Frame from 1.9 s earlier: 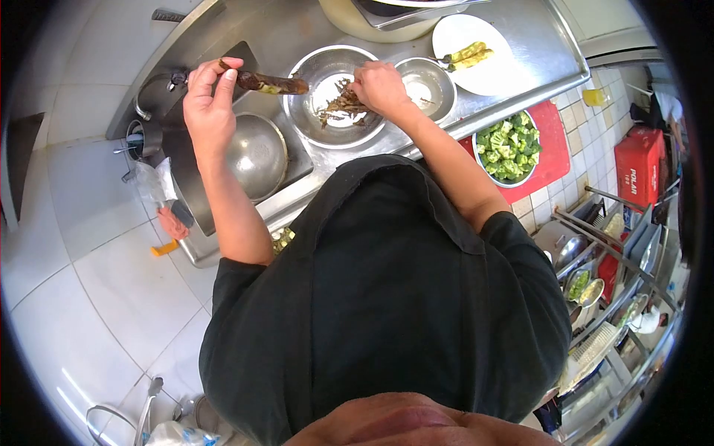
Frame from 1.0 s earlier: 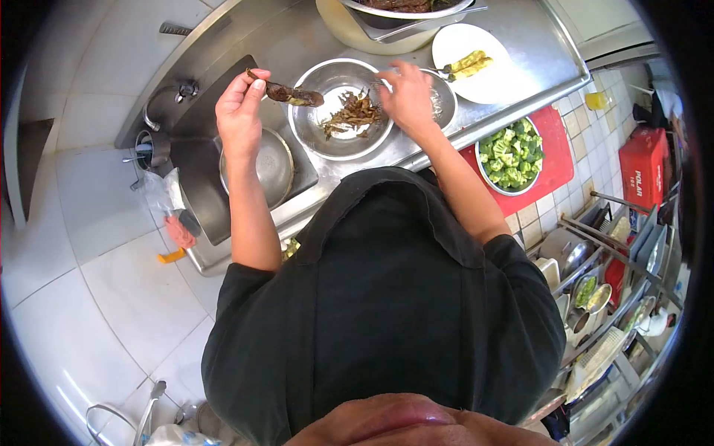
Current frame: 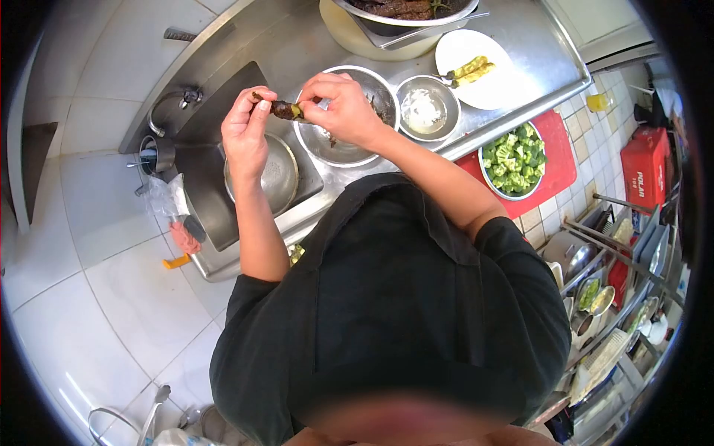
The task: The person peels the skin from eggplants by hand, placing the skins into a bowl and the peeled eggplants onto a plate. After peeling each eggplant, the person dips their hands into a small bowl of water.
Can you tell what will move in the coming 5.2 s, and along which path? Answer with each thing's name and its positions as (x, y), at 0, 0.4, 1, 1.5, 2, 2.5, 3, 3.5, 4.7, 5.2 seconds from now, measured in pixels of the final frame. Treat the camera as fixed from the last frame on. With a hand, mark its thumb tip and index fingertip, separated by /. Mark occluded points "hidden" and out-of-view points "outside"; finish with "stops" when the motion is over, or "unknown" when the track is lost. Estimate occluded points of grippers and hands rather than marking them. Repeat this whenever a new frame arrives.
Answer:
roasted eggplant with stem: (290, 110) (280, 105) (291, 103) (296, 104) (289, 102) (258, 97) (284, 103) (285, 99) stops
left hand: (266, 100)/(272, 97) (245, 97)/(249, 91) (266, 93)/(271, 89) (275, 92)/(281, 88) (252, 96)/(255, 88) (198, 91)/(198, 80) (238, 91)/(240, 79) (245, 88)/(249, 78) (242, 85)/(242, 76) (248, 82)/(248, 75)
right hand: (309, 105)/(306, 102) (337, 101)/(337, 102) (311, 109)/(306, 93) (312, 107)/(311, 92) (326, 99)/(331, 87) (365, 108)/(362, 105) (411, 104)/(406, 102) (415, 106)/(413, 102) (345, 115)/(345, 110) (307, 113)/(310, 105)

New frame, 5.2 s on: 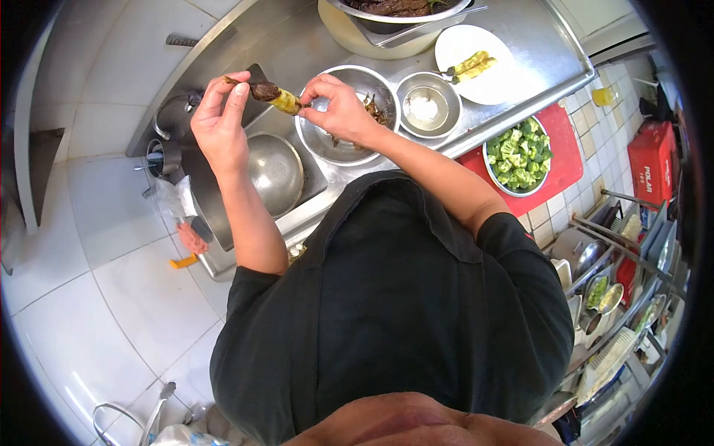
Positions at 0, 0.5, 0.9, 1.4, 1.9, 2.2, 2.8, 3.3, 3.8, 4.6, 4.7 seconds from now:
roasted eggplant with stem: (278, 98) (282, 100) (280, 99) (266, 100) (276, 102) (277, 101) (283, 103) (259, 100) (270, 98) (281, 100) (282, 99)
left hand: (243, 85)/(244, 78) (252, 88)/(253, 81) (236, 84)/(236, 79) (220, 88)/(222, 80) (234, 91)/(238, 81) (243, 90)/(249, 82) (240, 90)/(246, 81) (210, 92)/(214, 81) (222, 88)/(227, 76) (240, 87)/(246, 77) (239, 87)/(244, 77)
right hand: (305, 113)/(308, 105) (306, 113)/(309, 107) (316, 116)/(320, 112) (344, 115)/(345, 113) (333, 107)/(330, 103) (303, 106)/(305, 93) (317, 112)/(319, 108) (348, 123)/(349, 121) (352, 116)/(350, 110) (408, 100)/(401, 90) (387, 97)/(381, 86)

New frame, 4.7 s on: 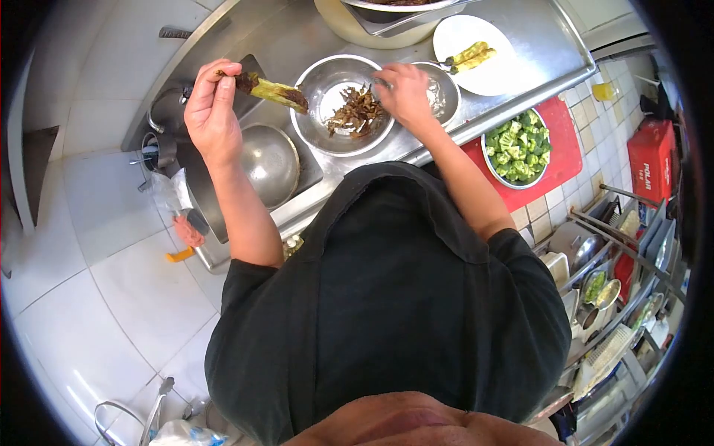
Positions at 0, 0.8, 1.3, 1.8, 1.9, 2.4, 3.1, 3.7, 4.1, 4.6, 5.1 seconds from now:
roasted eggplant with stem: (273, 90) (277, 87) (272, 87) (262, 85) (262, 84) (250, 78) (275, 78) (276, 73) (286, 73) (278, 77) (256, 82)
left hand: (229, 78)/(235, 68) (241, 71)/(247, 59) (229, 73)/(231, 61) (204, 76)/(202, 63) (201, 74)/(200, 63) (197, 70)/(194, 57) (224, 66)/(221, 50) (233, 59)/(231, 45) (254, 62)/(257, 48) (224, 68)/(226, 54) (190, 75)/(193, 62)
right hand: (383, 87)/(377, 76) (304, 104)/(307, 93) (299, 103)/(298, 95) (311, 107)/(312, 103) (315, 107)/(316, 103) (351, 112)/(350, 110) (427, 103)/(429, 101) (311, 87)/(316, 79) (311, 86)/(316, 76) (322, 91)/(325, 86) (344, 108)/(349, 105)

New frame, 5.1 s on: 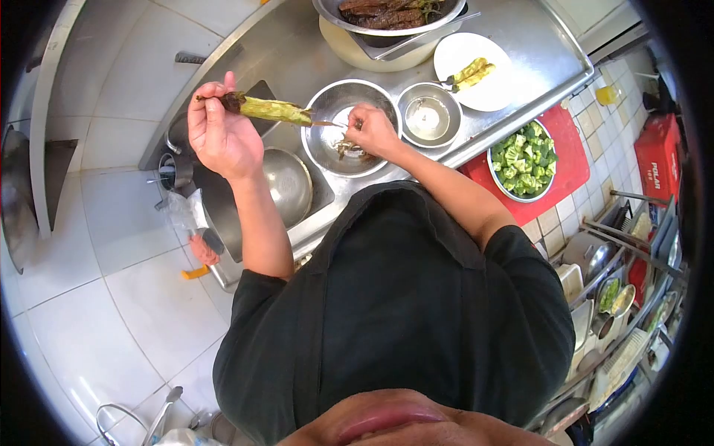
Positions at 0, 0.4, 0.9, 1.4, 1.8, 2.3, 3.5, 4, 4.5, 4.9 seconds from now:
roasted eggplant with stem: (267, 108) (269, 117) (279, 110) (278, 110) (286, 108) (277, 113) (273, 114) (273, 103) (275, 100) (276, 98)
left hand: (208, 101)/(210, 90) (218, 98)/(220, 82) (233, 97)/(231, 80) (232, 95)/(232, 78) (247, 93)/(247, 75) (233, 103)/(232, 86) (224, 97)/(219, 79) (224, 90)/(220, 77) (229, 83)/(222, 71) (231, 81)/(223, 70)
right hand: (351, 131)/(355, 128) (365, 132)/(366, 132) (429, 123)/(432, 122) (325, 126)/(326, 118) (316, 124)/(318, 118) (307, 125)/(309, 120) (421, 117)/(420, 112) (399, 108)/(397, 104) (310, 122)/(313, 114) (305, 131)/(309, 121)

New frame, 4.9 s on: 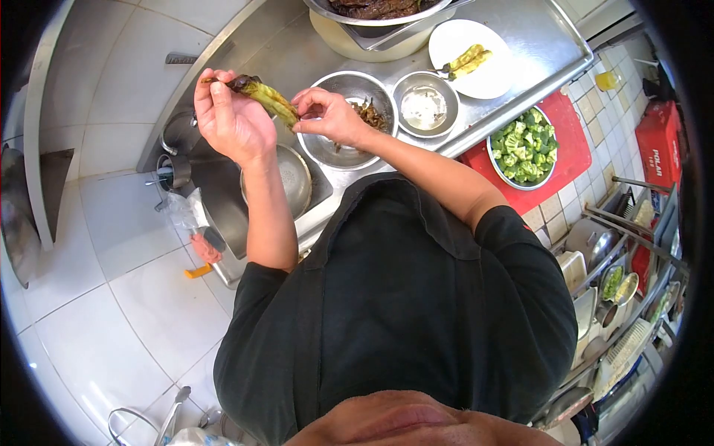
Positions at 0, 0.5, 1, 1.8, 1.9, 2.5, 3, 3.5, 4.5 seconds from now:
roasted eggplant with stem: (266, 96) (254, 98) (252, 101) (273, 95) (276, 96) (281, 94) (287, 94) (285, 97) (284, 103)
left hand: (217, 83)/(209, 72) (204, 95)/(194, 83) (200, 89)/(193, 81) (219, 79)/(212, 72) (222, 78)/(215, 71) (231, 78)/(223, 71) (244, 75)/(237, 66) (237, 76)/(232, 68) (246, 81)/(241, 76)
right hand: (298, 127)/(302, 117) (290, 119)/(293, 114) (332, 132)/(335, 128) (323, 102)/(315, 100) (322, 100)/(314, 100) (318, 110)/(320, 100) (319, 109)/(322, 105) (328, 118)/(328, 119) (425, 108)/(425, 102)

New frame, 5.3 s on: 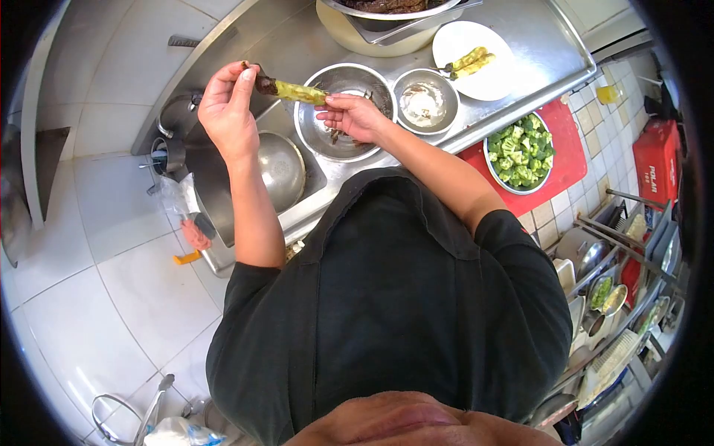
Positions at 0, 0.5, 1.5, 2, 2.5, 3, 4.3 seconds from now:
roasted eggplant with stem: (293, 91) (285, 90) (262, 94) (283, 89) (404, 50) (509, 58) (481, 64)
left hand: (248, 71)/(243, 64) (239, 72)/(237, 63) (205, 82)/(203, 73) (238, 72)/(237, 61) (382, 12)/(386, 3) (498, 43)/(499, 43) (400, 96)/(396, 88)
right hand: (330, 97)/(319, 100) (332, 102)/(330, 104) (359, 121)/(361, 116) (346, 121)/(349, 116) (403, 108)/(403, 105) (438, 109)/(436, 106) (436, 108)/(434, 107)

